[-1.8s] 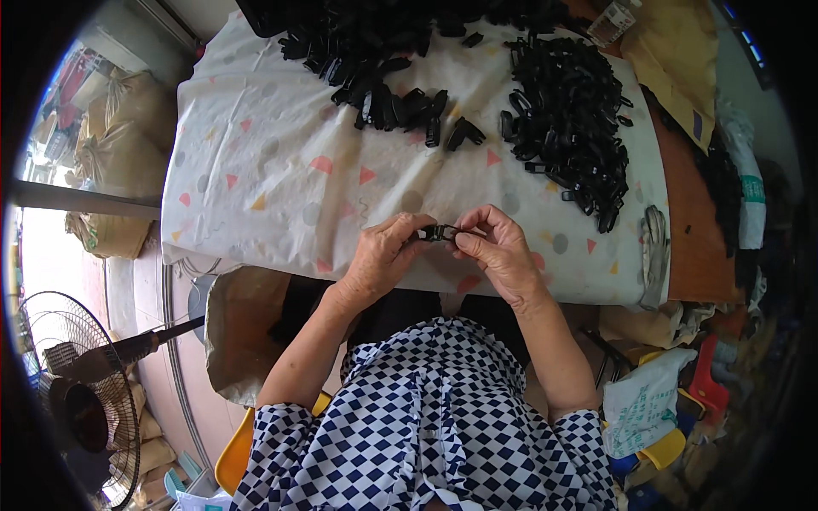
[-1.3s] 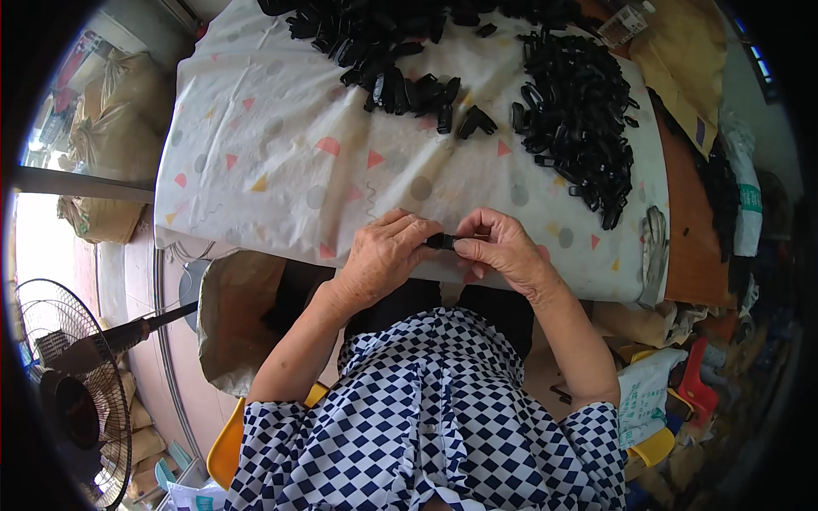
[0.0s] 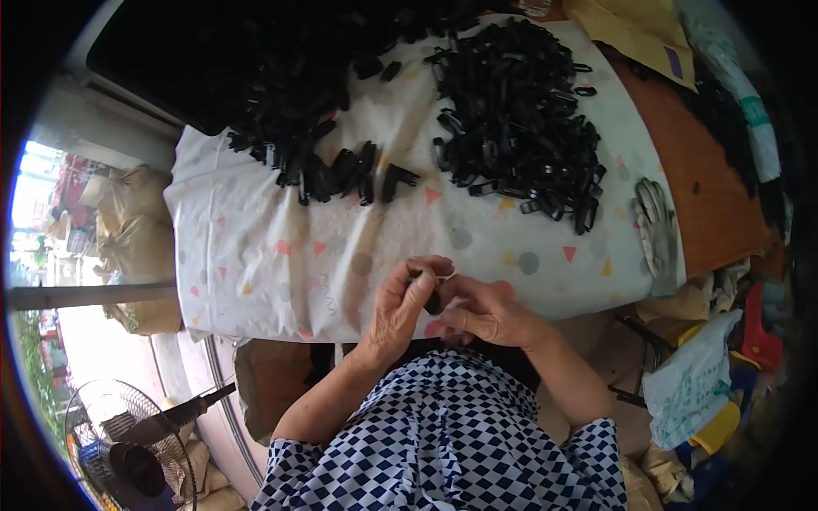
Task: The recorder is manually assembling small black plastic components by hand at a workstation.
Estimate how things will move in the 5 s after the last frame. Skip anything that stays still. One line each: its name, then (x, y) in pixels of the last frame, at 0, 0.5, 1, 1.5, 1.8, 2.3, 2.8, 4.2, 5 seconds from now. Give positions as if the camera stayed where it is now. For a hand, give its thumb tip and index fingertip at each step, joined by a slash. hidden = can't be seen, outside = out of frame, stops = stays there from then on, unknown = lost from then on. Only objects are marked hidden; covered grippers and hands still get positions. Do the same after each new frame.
black plastic clip body: (366, 190) (366, 195) (394, 255) (408, 266) (419, 267) (437, 284) (425, 311) hidden hidden
black plastic loop piece: hidden hidden (439, 232) (433, 262) (445, 264) (456, 280) (441, 308) hidden hidden
black plastic clip body: (389, 185) (389, 185) (389, 185) (389, 185) (389, 185) (389, 185) (389, 185) (389, 185) (393, 209)
left hand: (422, 272)/(433, 265) (356, 200)/(366, 187) (407, 264)/(403, 238) (418, 280)/(412, 258) (426, 281)/(421, 259) (436, 293)/(434, 275) (425, 322)/(422, 305) (289, 358)/(279, 346) (395, 218)/(395, 211)
right hand: (445, 308)/(442, 296) (497, 195)/(484, 188) (444, 228)/(440, 216) (442, 257)/(446, 249) (454, 257)/(457, 251) (453, 282)/(457, 283) (435, 310)/(443, 317) (450, 286)/(447, 261) (491, 216)/(492, 197)

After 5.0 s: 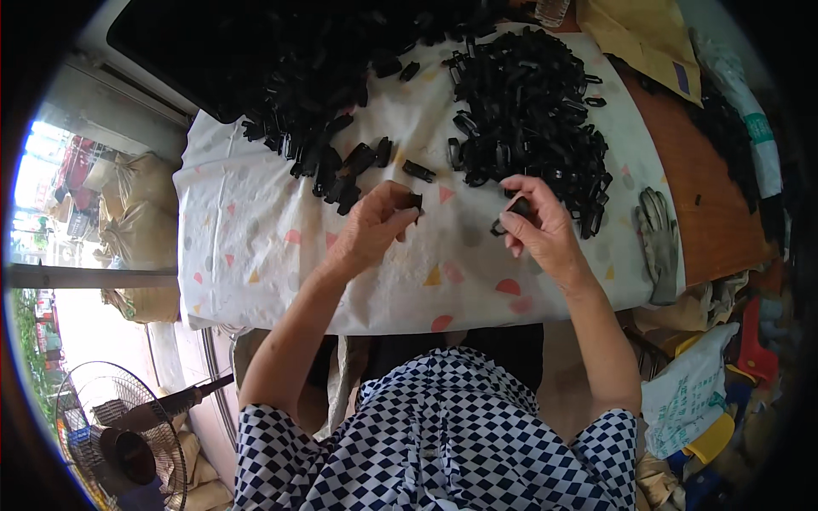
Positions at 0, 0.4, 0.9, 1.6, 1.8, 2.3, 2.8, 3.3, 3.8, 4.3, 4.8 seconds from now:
black plastic clip body: (410, 203) (401, 258) (394, 283) (425, 283) (438, 277) (395, 202) hidden hidden hidden hidden hidden
black plastic loop piece: (510, 216) (424, 253) (406, 281) (435, 291) (448, 292) hidden hidden hidden hidden hidden hidden
black plastic clip body: (419, 171) (419, 171) (419, 171) (419, 171) (419, 171) (419, 171) (417, 199) (431, 270) (416, 269) (429, 281) (437, 297)
black plastic loop piece: hidden hidden hidden hidden hidden hidden hidden (522, 194) (444, 262) (455, 276) (452, 293)
left hand: (412, 213)/(411, 206) (410, 271)/(412, 247) (401, 295)/(399, 268) (430, 298)/(430, 275) (437, 283)/(448, 273) (413, 201)/(416, 191) (406, 210)/(411, 196) (429, 279)/(431, 263) (425, 281)/(424, 257) (432, 295)/(432, 274) (437, 310)/(438, 286)
right hand: (506, 216)/(509, 197) (430, 244)/(437, 239) (409, 277)/(417, 269) (439, 279)/(424, 280) (459, 275)/(422, 293) (505, 236)/(516, 211) (537, 199)/(534, 195) (518, 192)/(526, 182) (448, 261)/(451, 258) (445, 289)/(449, 277) (448, 293)/(455, 289)

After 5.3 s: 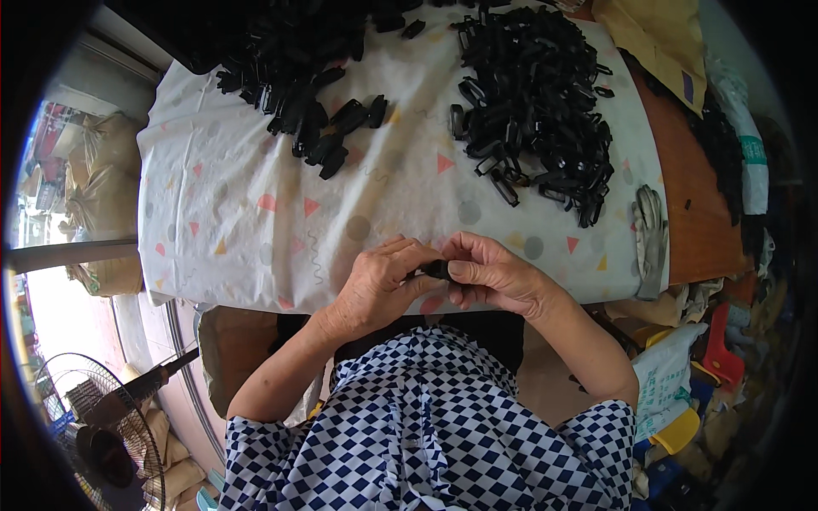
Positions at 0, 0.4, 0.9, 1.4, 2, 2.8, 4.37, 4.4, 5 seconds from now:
black plastic clip body: (433, 268) (440, 280) (412, 316) (325, 339) (358, 330) (356, 328) hidden hidden hidden
black plastic loop piece: (446, 270) (448, 287) (424, 314) (339, 340) (370, 328) (367, 326) hidden hidden hidden
black plastic clip body: (332, 164) (332, 164) (332, 164) (332, 164) (332, 164) (332, 164) (363, 189) (372, 197) (423, 257)
black plastic loop piece: hidden hidden hidden hidden hidden hidden (509, 186) (510, 186) (455, 252)
left hand: (436, 286)/(437, 261) (444, 301)/(454, 269) (428, 330)/(432, 293) (314, 342)/(343, 322) (341, 333)/(363, 314) (370, 344)/(370, 312) (364, 208)/(353, 199) (374, 213)/(363, 199) (424, 268)/(422, 247)
right hand: (450, 261)/(442, 262) (455, 293)/(412, 267) (409, 327)/(400, 296) (331, 350)/(316, 321) (370, 343)/(375, 320) (369, 339)/(363, 328) (510, 199)/(515, 162) (507, 203)/(511, 165) (457, 255)/(462, 244)

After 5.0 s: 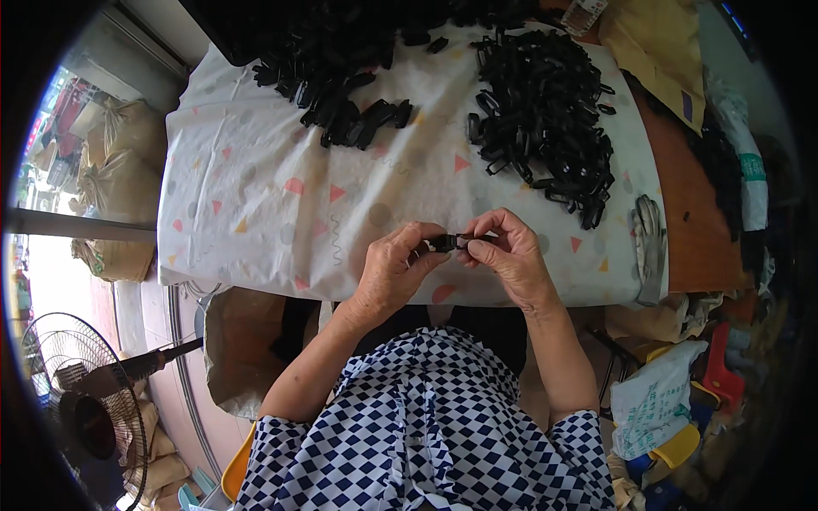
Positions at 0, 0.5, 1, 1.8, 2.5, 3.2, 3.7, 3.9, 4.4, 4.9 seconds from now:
black plastic clip body: (440, 243) (448, 264) (455, 236) hidden hidden hidden hidden hidden hidden hidden
black plastic loop piece: (469, 240) (462, 265) (462, 259) hidden hidden hidden hidden hidden hidden hidden
black plastic clip body: (401, 114) (401, 114) (401, 114) (405, 106) (414, 140) (452, 220) (453, 236) (454, 244) (445, 262) (447, 266)
black plastic loop piece: hidden hidden hidden hidden (505, 196) (478, 217) (472, 238) (470, 244) (457, 265) (464, 277)
left hand: (439, 257)/(438, 236) (442, 279)/(445, 257) (451, 254)/(452, 236) (395, 126)/(414, 117) (401, 151)/(406, 136) (459, 238)/(458, 211) (456, 251)/(456, 228) (451, 259)/(449, 238) (443, 278)/(438, 258) (450, 285)/(442, 272)
right hand: (472, 243)/(476, 233) (460, 267)/(467, 265) (467, 240)/(437, 250) (509, 185)/(523, 158) (500, 200)/(505, 185) (489, 215)/(486, 210) (476, 235)/(480, 233) (469, 243)/(475, 242) (458, 261)/(461, 271) (459, 274)/(464, 284)

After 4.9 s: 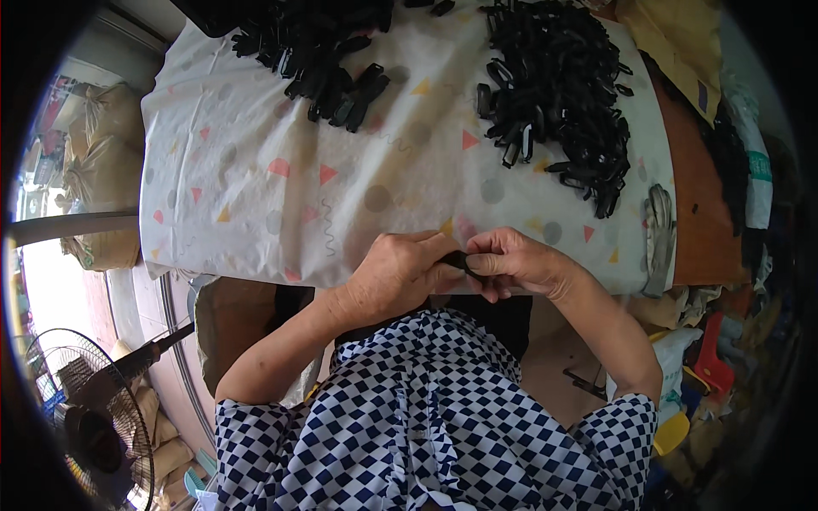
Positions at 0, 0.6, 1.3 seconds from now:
black plastic clip body: (454, 259) (425, 272) (233, 329)
black plastic loop piece: (470, 268) (432, 277) (235, 333)
left hand: (456, 278)/(446, 263) (417, 267)/(434, 250) (243, 321)/(232, 315)
right hand: (466, 266)/(471, 275) (451, 270)/(403, 278) (619, 149)/(629, 134)

